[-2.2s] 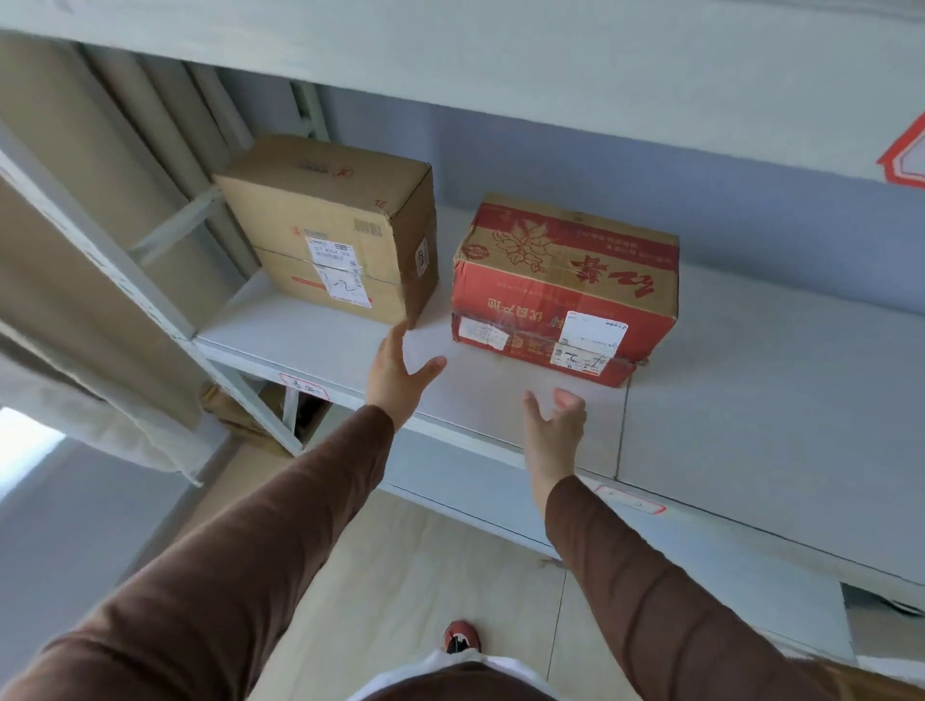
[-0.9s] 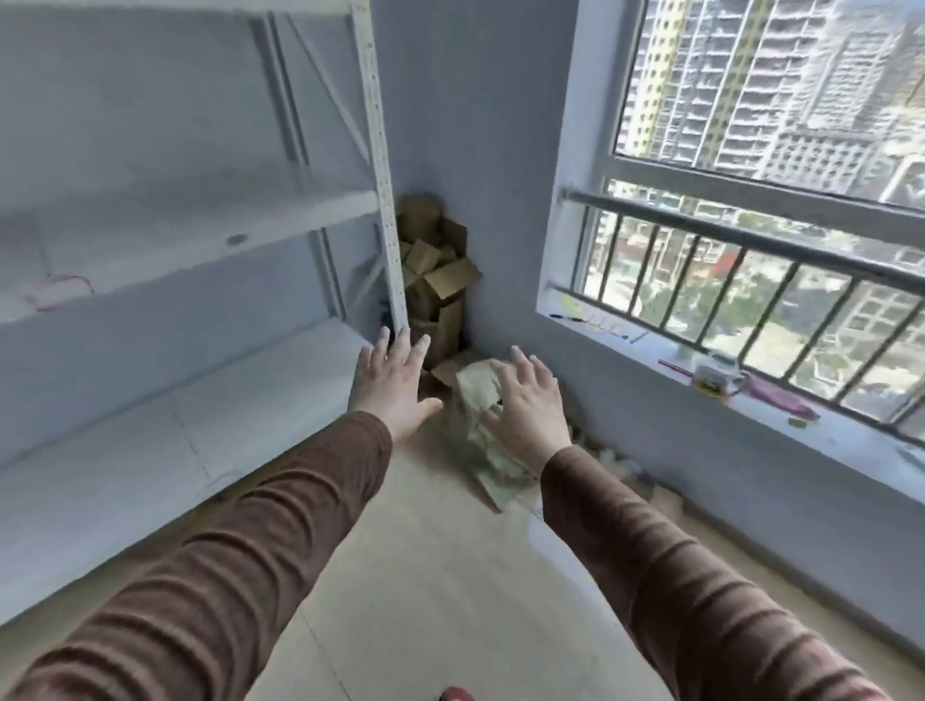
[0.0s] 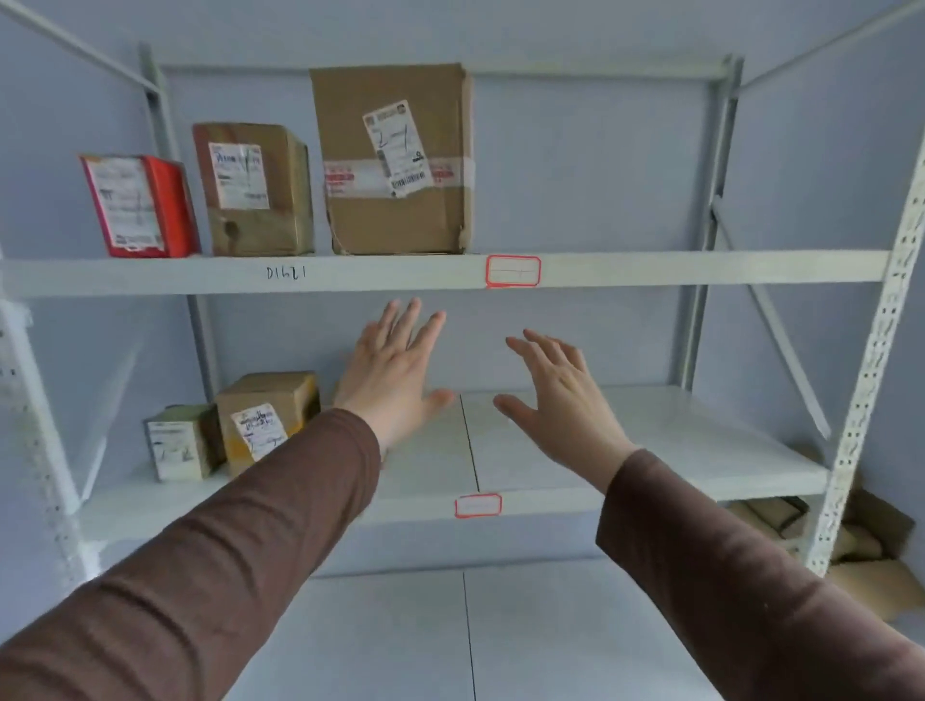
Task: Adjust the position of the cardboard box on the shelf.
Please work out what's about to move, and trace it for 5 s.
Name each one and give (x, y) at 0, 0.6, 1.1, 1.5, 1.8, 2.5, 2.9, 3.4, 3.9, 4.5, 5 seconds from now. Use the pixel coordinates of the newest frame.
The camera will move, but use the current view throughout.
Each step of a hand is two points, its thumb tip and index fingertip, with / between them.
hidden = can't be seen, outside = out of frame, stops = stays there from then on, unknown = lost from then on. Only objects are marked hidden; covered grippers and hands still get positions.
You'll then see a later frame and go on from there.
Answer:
medium cardboard box with dark stain: (253, 189) (253, 189) (253, 189) (253, 189) (253, 189) (253, 189) (262, 191) (282, 197) (260, 193) stops
left hand: (454, 380)/(435, 300) (366, 231)/(320, 170) (375, 230)/(326, 191) (376, 234)/(333, 204) (379, 225)/(331, 198) (238, 225)/(215, 161) (238, 233)/(206, 183) (254, 233)/(232, 205) (237, 224)/(216, 211) (141, 237)/(90, 159) (139, 237)/(120, 195)
right hand: (497, 392)/(512, 335) (444, 229)/(480, 187) (447, 234)/(465, 218) (447, 237)/(464, 220) (444, 234)/(475, 211) (263, 218)/(306, 181) (276, 237)/(300, 217) (300, 239)/(320, 224) (272, 228)/(297, 217) (144, 224)/(192, 189) (160, 238)/(180, 230)

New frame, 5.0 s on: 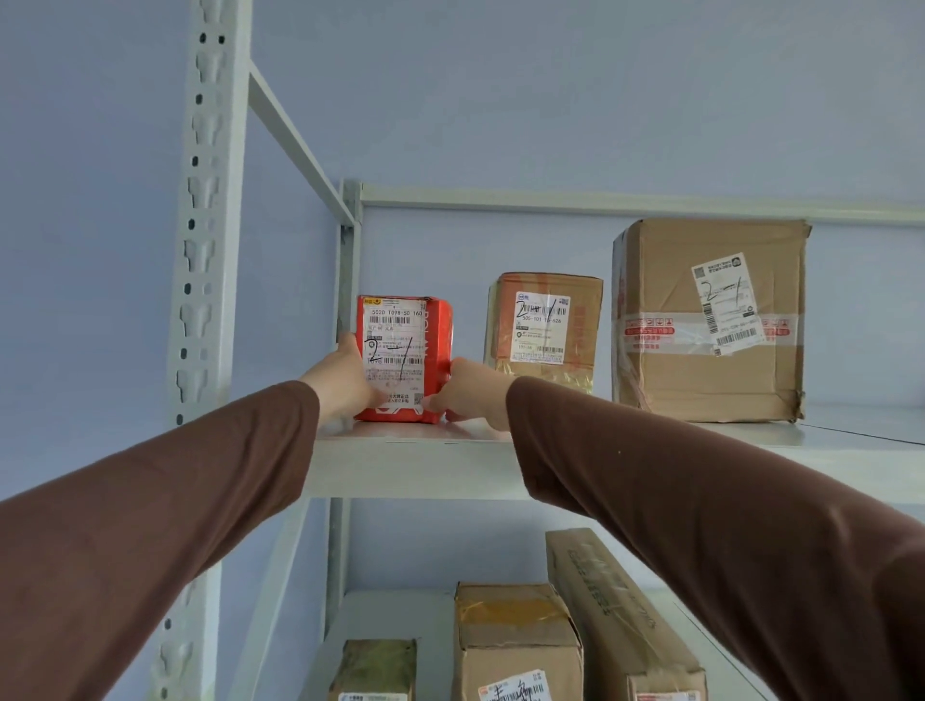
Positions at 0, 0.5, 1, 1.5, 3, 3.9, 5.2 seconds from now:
small red box with white label: (403, 358) (398, 358) (393, 361) (381, 395) hidden hidden hidden
cardboard box with yellow tape: (517, 650) (517, 650) (517, 650) (517, 650) (517, 650) (516, 681) (493, 645)
left hand: (386, 398)/(362, 341) (376, 399)/(354, 349) (396, 392)/(390, 345) (369, 635)/(340, 512) outside/(334, 677) outside outside/(583, 697)
right hand: (422, 401)/(432, 388) (426, 403)/(429, 396) (413, 393)/(416, 365) (421, 636)/(432, 532) outside/(414, 672) outside outside

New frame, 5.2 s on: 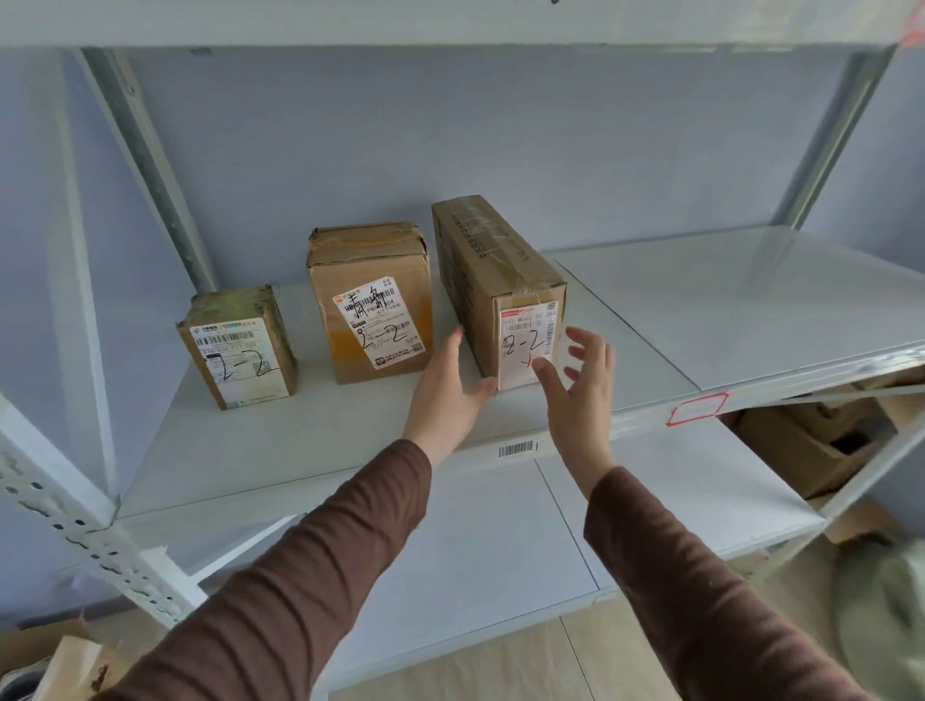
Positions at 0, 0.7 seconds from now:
long narrow cardboard box: (499, 292) (495, 271)
left hand: (496, 378)/(458, 326) (501, 352)/(469, 300)
right hand: (538, 359)/(565, 333) (527, 329)/(530, 315)

